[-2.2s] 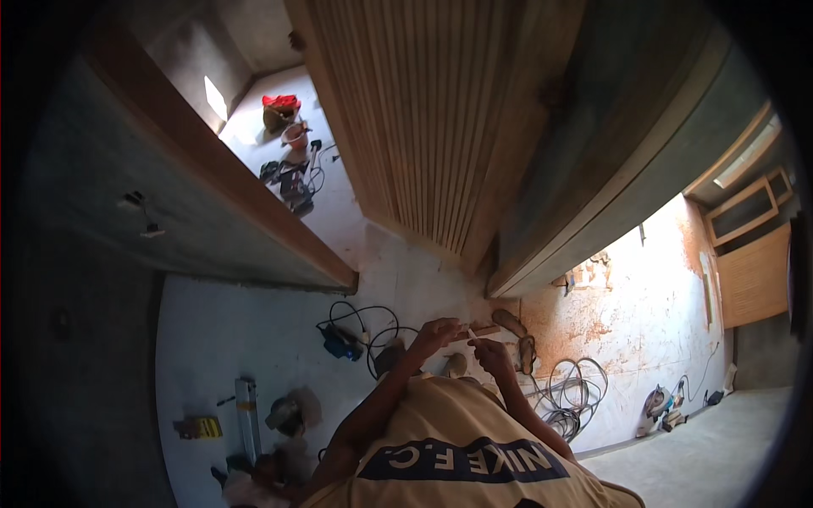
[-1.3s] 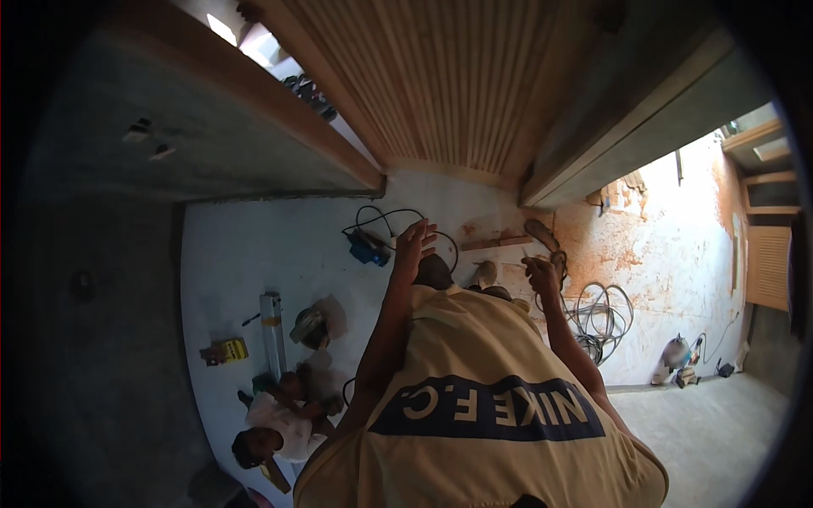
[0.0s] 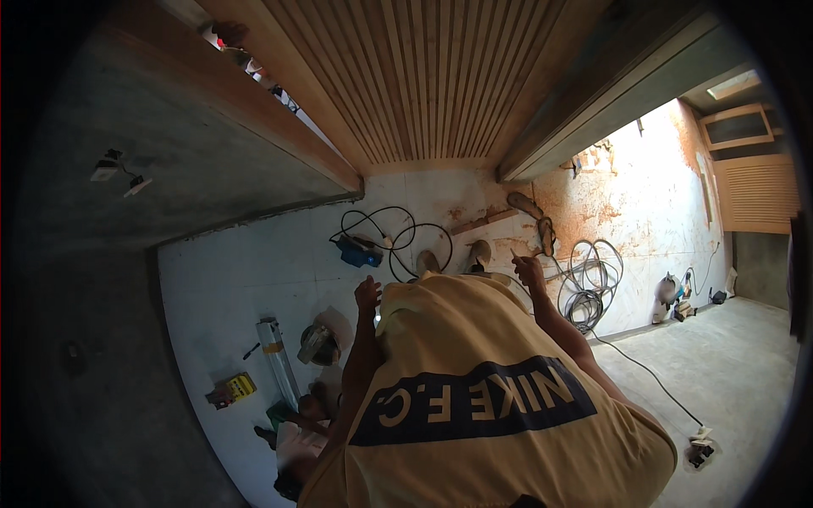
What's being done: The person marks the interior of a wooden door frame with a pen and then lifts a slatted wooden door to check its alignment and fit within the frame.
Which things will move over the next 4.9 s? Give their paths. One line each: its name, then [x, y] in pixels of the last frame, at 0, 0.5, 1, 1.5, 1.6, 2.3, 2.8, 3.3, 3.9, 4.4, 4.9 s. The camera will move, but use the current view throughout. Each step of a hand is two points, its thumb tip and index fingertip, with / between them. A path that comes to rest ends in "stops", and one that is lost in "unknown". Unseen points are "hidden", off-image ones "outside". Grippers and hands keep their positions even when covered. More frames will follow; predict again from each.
white cigarette: [513, 254] [508, 254] [500, 254] hidden hidden hidden hidden hidden [527, 254] [536, 265] [514, 274]
left hand: [369, 271]/[372, 274] [371, 279]/[367, 280] [371, 273]/[366, 274] [363, 268]/[357, 268] [366, 262]/[360, 263] [354, 257]/[357, 265] [401, 217]/[399, 223] [435, 194]/[428, 196] [412, 222]/[404, 228] [415, 231]/[407, 236] [422, 254]/[409, 244]
right hand: [515, 253]/[513, 259] [508, 253]/[508, 260] [503, 251]/[503, 260] [493, 257]/[491, 266] [497, 259]/[497, 267] [486, 266]/[490, 277] [503, 247]/[505, 255] [525, 232]/[530, 229] [528, 252]/[524, 257] [534, 261]/[531, 269] [514, 270]/[510, 275]

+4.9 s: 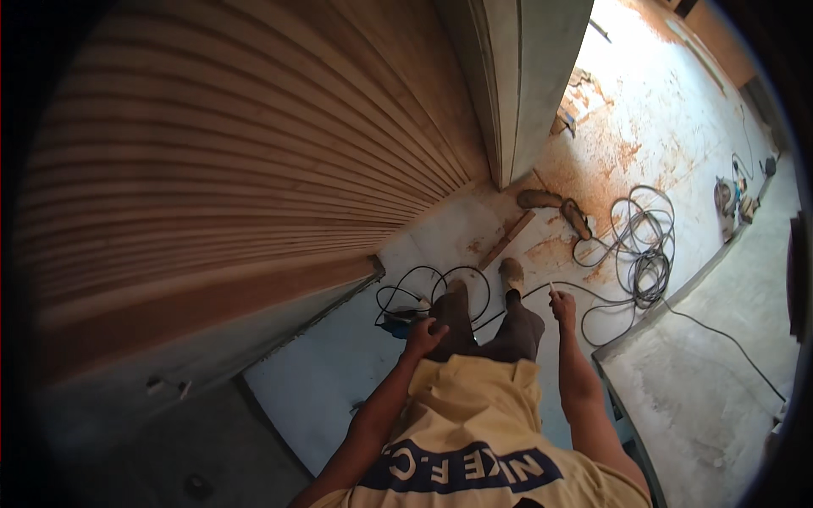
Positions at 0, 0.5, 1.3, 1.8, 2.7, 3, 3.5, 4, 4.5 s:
white cigarette: [553, 290] [510, 330] [515, 339] hidden hidden hidden hidden hidden hidden
left hand: [444, 324]/[432, 315] [461, 267]/[457, 249] [473, 179]/[483, 168] [455, 301]/[452, 295] [504, 339]/[495, 339] [505, 337]/[496, 337] [503, 337]/[495, 336] [496, 338]/[490, 336] [490, 328]/[486, 328]
right hand: [550, 287]/[550, 292] [500, 332]/[512, 336] [501, 335]/[512, 340] [529, 365]/[537, 364] [555, 362]/[570, 349] [556, 359]/[569, 348] [556, 360]/[568, 351] [553, 363]/[567, 354] [551, 355]/[563, 344]

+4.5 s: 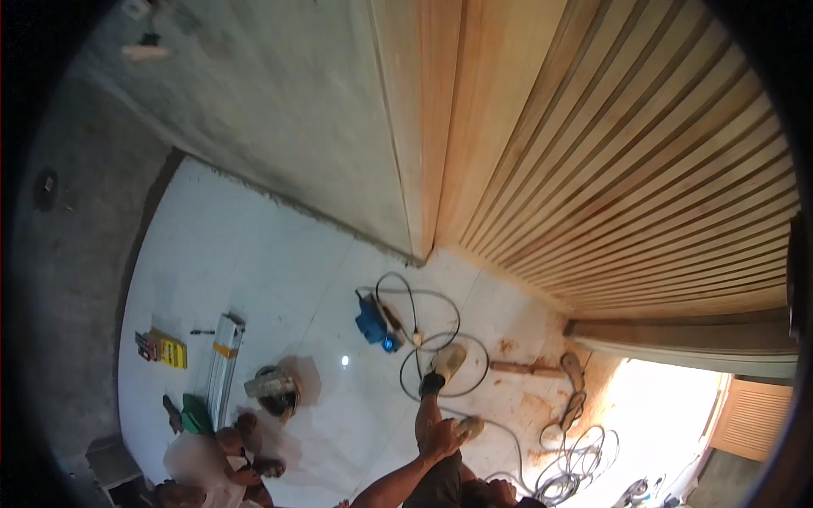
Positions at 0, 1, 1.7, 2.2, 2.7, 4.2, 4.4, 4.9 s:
white cigarette: hidden hidden hidden [612, 246] [598, 259] [554, 469] [554, 468] [535, 475]
left hand: [469, 428]/[459, 421] [562, 155]/[536, 130] [645, 238]/[643, 248] [625, 228]/[614, 230] [644, 257]/[625, 251] [520, 395]/[517, 383] [516, 408]/[512, 395] [506, 423]/[507, 414]
right hand: [477, 489]/[490, 487] [533, 376]/[538, 378] [641, 270]/[624, 246] [630, 256]/[615, 233] [569, 260]/[558, 249] [559, 465]/[549, 465] [557, 467]/[547, 468] [540, 475]/[533, 472]

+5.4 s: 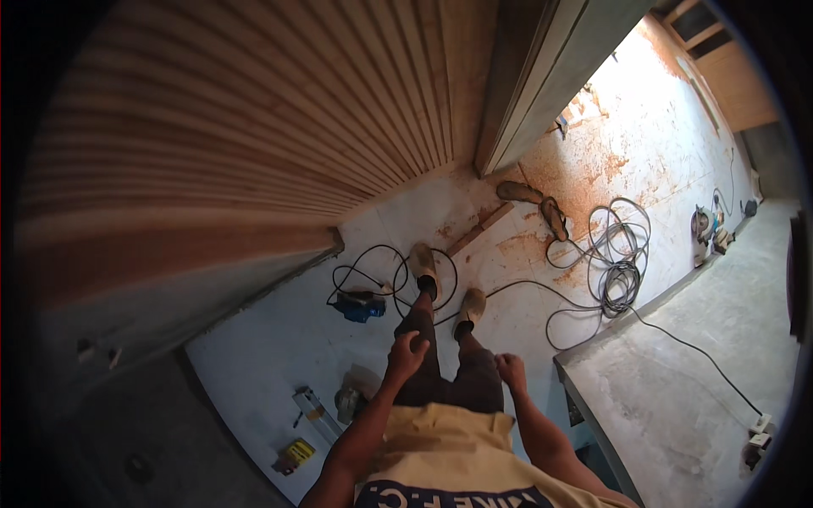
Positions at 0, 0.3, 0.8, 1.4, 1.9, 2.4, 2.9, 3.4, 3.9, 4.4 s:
white cigarette: [491, 350] [465, 368] [464, 376] [452, 346] [441, 316] [424, 313] [394, 306] [101, 317] [48, 280] [52, 290]
left hand: [429, 343]/[415, 328] [437, 351]/[419, 319] [439, 342]/[419, 326] [462, 337]/[439, 331] [435, 316]/[436, 314] [418, 312]/[428, 308] [385, 307]/[393, 302] [93, 308]/[94, 310] [39, 264]/[42, 278] [38, 263]/[41, 274]
right hand: [497, 353]/[498, 356] [462, 374]/[472, 374] [462, 382]/[471, 382] [492, 363]/[501, 358] [440, 313]/[445, 314] [419, 311]/[426, 315] [410, 311]/[420, 312] [496, 265]/[497, 254] [488, 241]/[488, 241] [417, 227]/[414, 225]

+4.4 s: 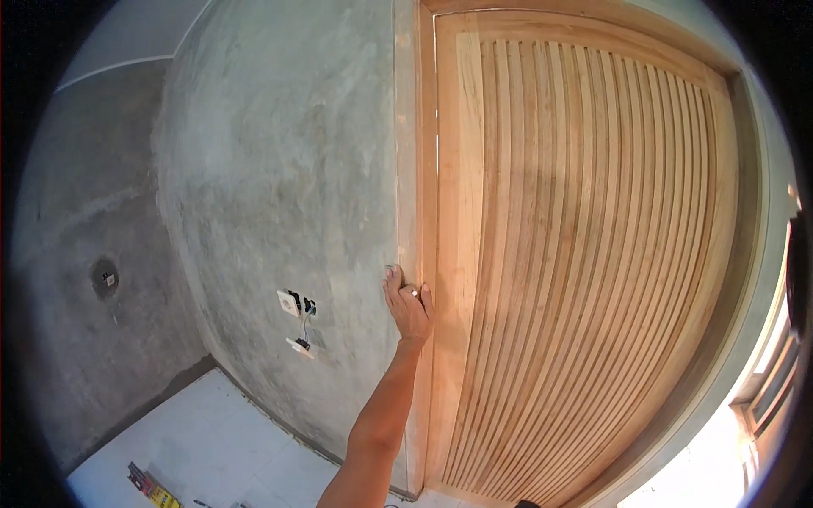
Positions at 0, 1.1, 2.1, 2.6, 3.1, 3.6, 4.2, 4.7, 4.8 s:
black pen: hidden [458, 256] [454, 239] [460, 241] [454, 245] [457, 253] [481, 295] [453, 303] [450, 302]
left hand: [438, 278]/[427, 279] [433, 294]/[420, 290] stops
right hand: outside [463, 266]/[463, 265] [459, 246]/[458, 246] [465, 250]/[465, 249] [460, 253]/[461, 250] [462, 262]/[462, 260] [486, 302]/[486, 299] [456, 313]/[458, 311] [453, 313]/[457, 310]

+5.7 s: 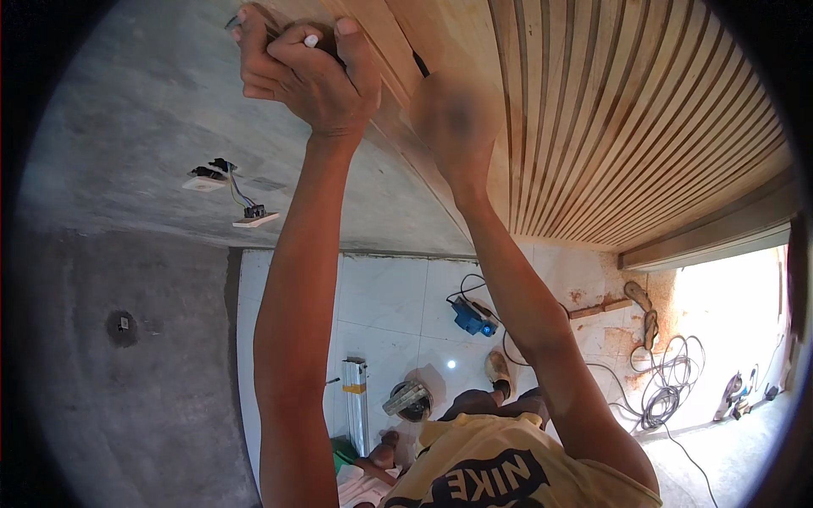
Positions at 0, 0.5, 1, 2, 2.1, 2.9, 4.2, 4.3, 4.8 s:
white cigarette: [311, 41] [305, 36] [296, 34] [296, 34] [304, 29] [303, 47] [281, 51] [287, 49] [289, 49]
black pen: [423, 69] [438, 97] [456, 138] [509, 205] [517, 220] [600, 350] [610, 353] stops
left hand: [357, 18]/[316, 28] [349, 12]/[316, 28] [343, 10]/[309, 27] [350, 10]/[309, 19] [360, 9]/[317, 17] [356, 19]/[310, 28] [333, 20]/[292, 41] [344, 16]/[302, 44] [342, 19]/[305, 37]
right hand: [442, 95]/[445, 93] [456, 126]/[457, 123] [465, 149]/[467, 146] [513, 210]/[514, 209] [521, 226]/[521, 228] [600, 356]/[603, 353] [612, 360]/[613, 357] stops

